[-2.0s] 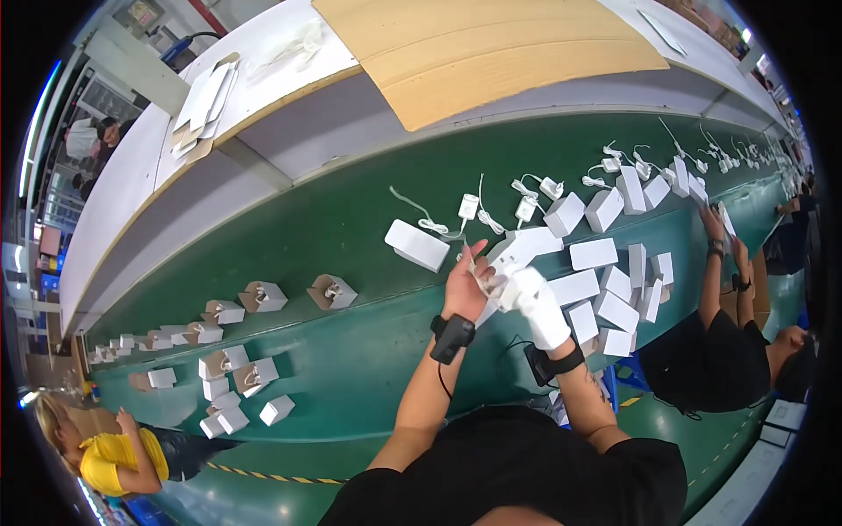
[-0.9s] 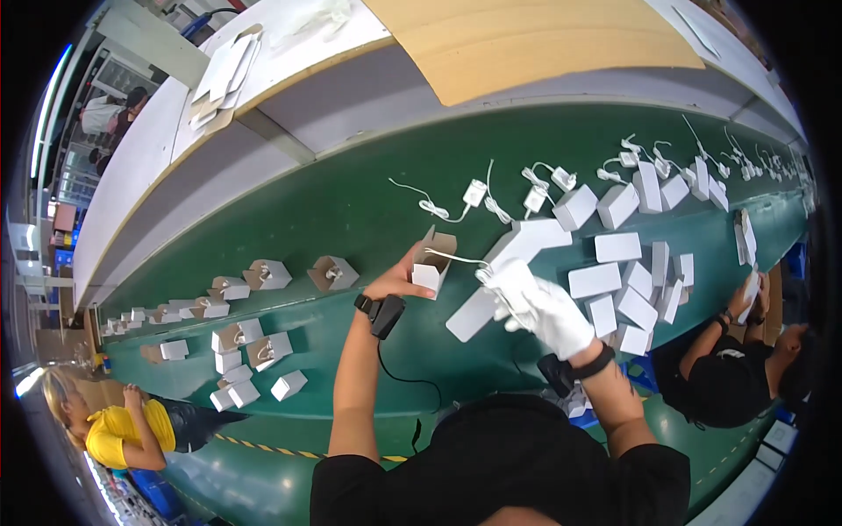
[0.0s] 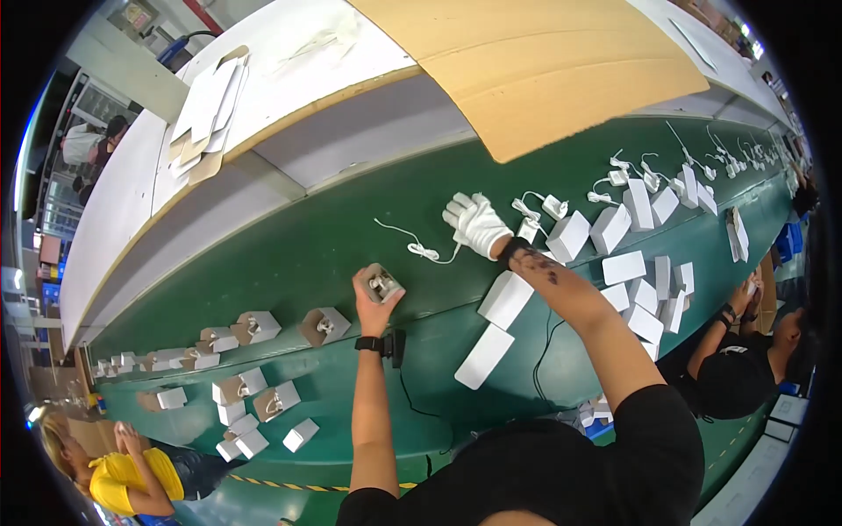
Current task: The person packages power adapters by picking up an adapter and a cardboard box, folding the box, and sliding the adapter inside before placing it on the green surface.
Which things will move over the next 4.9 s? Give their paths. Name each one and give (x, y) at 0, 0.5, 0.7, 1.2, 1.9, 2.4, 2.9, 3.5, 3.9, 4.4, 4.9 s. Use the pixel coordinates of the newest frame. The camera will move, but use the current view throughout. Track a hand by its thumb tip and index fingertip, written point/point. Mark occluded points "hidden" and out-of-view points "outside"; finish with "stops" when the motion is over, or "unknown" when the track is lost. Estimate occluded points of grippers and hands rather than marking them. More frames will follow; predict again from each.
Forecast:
white cardboard box: (382, 284) (313, 354) stops
white cardboard box: (484, 356) (484, 356) (484, 356) (491, 357) (457, 370) (476, 390) (495, 436) (423, 350) (376, 318) stops
white cardboard box: (505, 299) (505, 299) (505, 299) (505, 299) (505, 299) (505, 299) (505, 299) (505, 299) (505, 299) (515, 374) (505, 389)
white power adapter with cable: (382, 284) (360, 313) stops
white power adapter with cable: (464, 224) (513, 325) (570, 374) (573, 409) (567, 521) (511, 457) (532, 468) (417, 362) (372, 317) stops
white power adapter with cable: (528, 230) (528, 230) (528, 230) (528, 230) (528, 230) (528, 230) (528, 230) (528, 230) (484, 265) (537, 271) (534, 358)
left hand: (411, 296)/(381, 268) (454, 319)/(479, 311) (469, 316)/(491, 306) (505, 362)/(480, 340) (449, 368)/(467, 350) (477, 396)/(498, 366) (494, 416)/(450, 375) (433, 342)/(407, 325) (413, 327)/(378, 320) (512, 358)/(522, 343) (494, 335)/(494, 317)
right hand: (462, 229)/(454, 219) (498, 305)/(500, 278) (530, 355)/(529, 327) (557, 377)/(547, 351) (579, 454)/(565, 430) (507, 415)/(509, 393) (524, 414)/(521, 400) (481, 312)/(477, 309) (483, 270)/(483, 266) (551, 281)/(539, 268) (526, 362)/(523, 342)

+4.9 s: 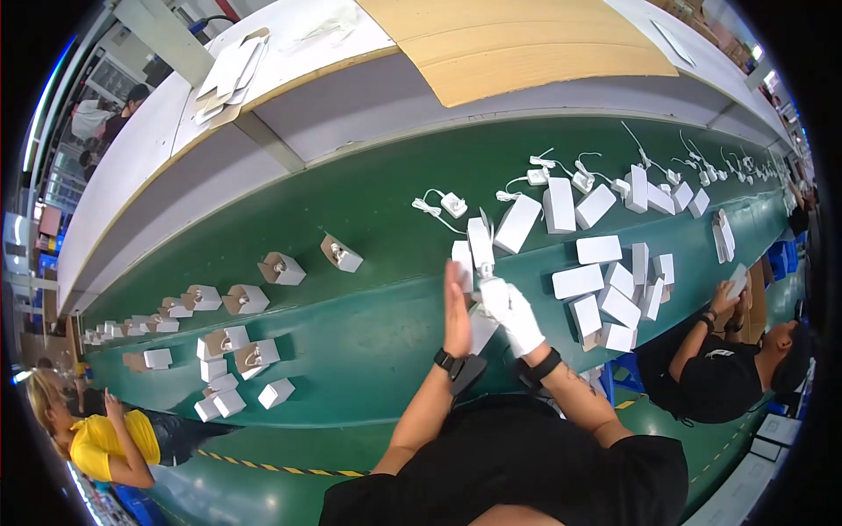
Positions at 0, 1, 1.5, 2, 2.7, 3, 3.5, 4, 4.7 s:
white cardboard box: (463, 264) (449, 314) (411, 318) (398, 346) (300, 273) (256, 272) stops
white cardboard box: (480, 243) (480, 243) (480, 243) (480, 243) (480, 243) (480, 243) (480, 243) (480, 243) (393, 257)
white power adapter with cable: (491, 292) (476, 322) (442, 314) (419, 342) (302, 277) (303, 257) stops
white power adapter with cable: (453, 205) (453, 205) (453, 205) (453, 205) (453, 205) (389, 209) (465, 295) (443, 295) (462, 276)
left hand: (455, 279)/(456, 265) (437, 316)/(446, 285) (418, 318)/(421, 287) (424, 329)/(427, 296) (348, 284)/(316, 278) (358, 299)/(335, 293) (399, 266)/(438, 259) (417, 270)/(449, 266) (418, 275)/(373, 250)
right hand: (486, 304)/(484, 287) (479, 318)/(470, 299) (466, 306)/(459, 297) (455, 322)/(449, 309) (393, 239)/(403, 218) (395, 223)/(407, 206) (471, 284)/(467, 288) (439, 306)/(438, 288) (478, 286)/(471, 270)

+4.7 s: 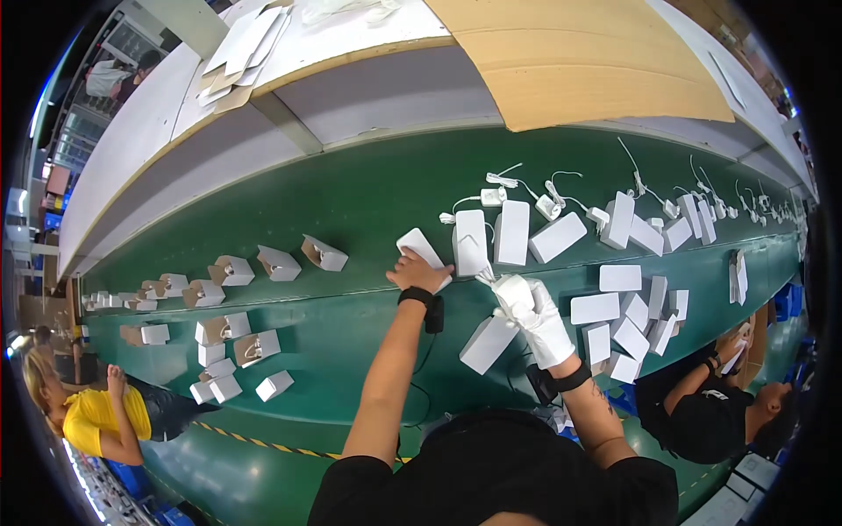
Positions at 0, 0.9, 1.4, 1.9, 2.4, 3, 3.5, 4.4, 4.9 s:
white cardboard box: (424, 255) (435, 321) (433, 304) (355, 257) (311, 260) stops
white cardboard box: (470, 242) (470, 242) (470, 242) (470, 242) (470, 242) (470, 242) (400, 267) (448, 337) (354, 266)
white power adapter with cable: (513, 297) (454, 354) (435, 304) (355, 256) (309, 259) stops
white power adapter with cable: (492, 197) (492, 197) (492, 197) (473, 205) (509, 264) (483, 311) (502, 321) (460, 334) (352, 264)
white power adapter with cable: (549, 208) (549, 208) (549, 208) (549, 208) (549, 208) (549, 208) (549, 208) (549, 208) (466, 214)
left hand: (444, 274)/(399, 242) (437, 347)/(443, 293) (460, 325)/(439, 283) (376, 271)/(342, 254) (466, 261)/(501, 268) (455, 272)/(465, 262) (424, 298)/(403, 261) (467, 348)/(458, 311) (370, 272)/(330, 257)
right hand: (515, 302)/(507, 282) (477, 322)/(464, 307) (451, 315)/(443, 303) (472, 208)/(475, 196) (506, 288)/(509, 265) (480, 320)/(485, 292) (539, 321)/(499, 301) (464, 342)/(461, 331) (458, 216)/(474, 208)

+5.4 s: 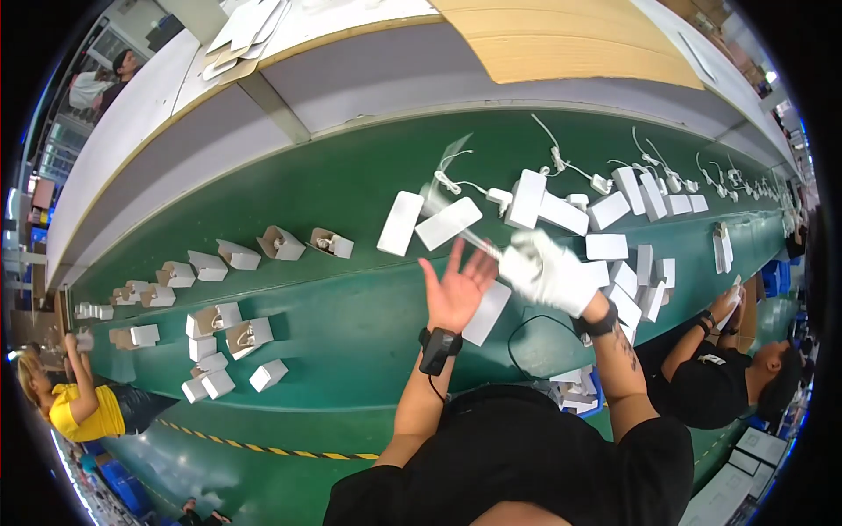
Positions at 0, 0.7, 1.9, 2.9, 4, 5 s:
white cardboard box: (400, 224) (400, 224) (422, 289) (278, 236) stops
white cardboard box: (449, 222) (449, 222) (449, 222) (449, 222) (449, 222) (456, 285)
white power adapter with cable: (518, 267) (452, 336) (440, 299) (275, 233) stops
white power adapter with cable: (499, 197) (499, 197) (499, 197) (455, 199) (506, 262) (485, 289)
left hand: (447, 255)/(472, 247) (418, 261)/(456, 258) (443, 321)/(438, 261) (356, 264)/(309, 253) (425, 230)/(399, 201) (465, 319)/(458, 271)
right hand: (509, 265)/(516, 240) (462, 309)/(460, 280) (459, 296)/(455, 277) (451, 202)/(446, 193) (496, 278)/(494, 266) (481, 297)/(475, 275)

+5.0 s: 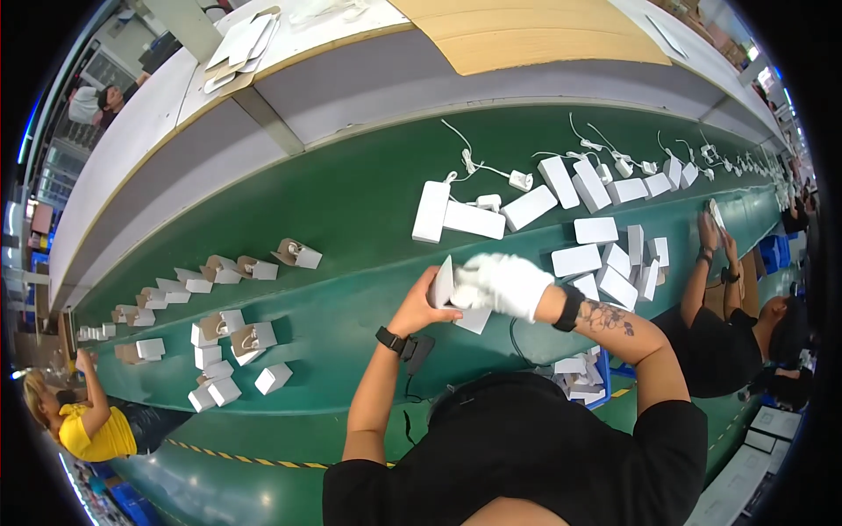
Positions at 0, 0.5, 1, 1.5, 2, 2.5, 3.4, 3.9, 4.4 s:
white cardboard box: (445, 285) (450, 283) (350, 249) (303, 247) stops
white cardboard box: (430, 210) (430, 210) (430, 210) (430, 210) (430, 210) (370, 220) (420, 259) (337, 255) (342, 243)
white cardboard box: (474, 220) (474, 220) (474, 220) (426, 174) (348, 185) stops
white power adapter with cable: (470, 287) (461, 283) (348, 248) (304, 245) stops
white power adapter with cable: (488, 203) (488, 203) (479, 210) (469, 173) (493, 274) (487, 250) (439, 253) (335, 256) (338, 242)
white power adapter with cable: (520, 180) (520, 180) (520, 180) (520, 180) (520, 180) (520, 180) (520, 180) (520, 180) (482, 164)
left hand: (461, 318)/(452, 273) (465, 308)/(451, 264) (366, 263)/(325, 240) (402, 284)/(391, 267) (438, 232)/(455, 220) (386, 242)/(350, 228) (438, 288)/(417, 249) (359, 267)/(321, 249) (437, 292)/(421, 274)
right hand: (473, 296)/(467, 275) (463, 292)/(453, 285) (481, 224)/(475, 215) (473, 180)/(472, 169) (488, 284)/(480, 263) (488, 264)/(481, 249) (439, 271)/(440, 267) (482, 192)/(488, 178) (467, 195)/(472, 181)

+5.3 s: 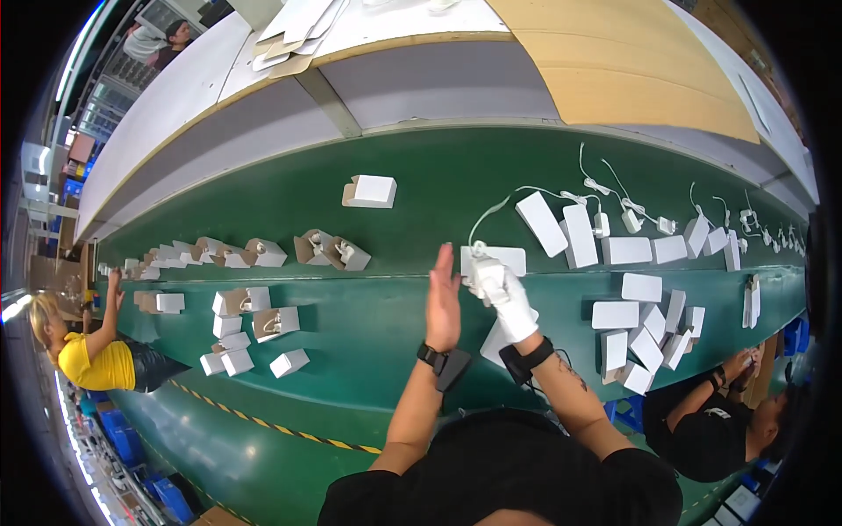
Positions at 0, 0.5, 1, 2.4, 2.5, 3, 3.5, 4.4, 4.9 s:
white cardboard box: (370, 192) (376, 181) (495, 282) (422, 214) stops
white cardboard box: (496, 260) (496, 260) (496, 260) (496, 260) (496, 260) (496, 260) (496, 260) (381, 254) (426, 315)
white power adapter with cable: (487, 275) (574, 264) (558, 309) (416, 211) stops
white power adapter with cable: (601, 224) (601, 224) (601, 224) (571, 226) (586, 224) (562, 319) (494, 325) (472, 311) (464, 319)
left hand: (437, 267)/(439, 248) (391, 198)/(360, 188) (467, 288)/(488, 258) (385, 246)/(346, 227) (391, 250)/(361, 234) (517, 277)/(530, 276) (466, 278)/(467, 291) (391, 279)/(383, 241) (443, 340)/(450, 287)
right hand: (492, 276)/(480, 264) (584, 287)/(554, 275) (555, 312)/(540, 306) (560, 225)/(567, 225) (563, 218)/(574, 216) (527, 321)/(528, 317) (476, 343)/(480, 320) (492, 317)/(477, 298) (461, 327)/(458, 302)

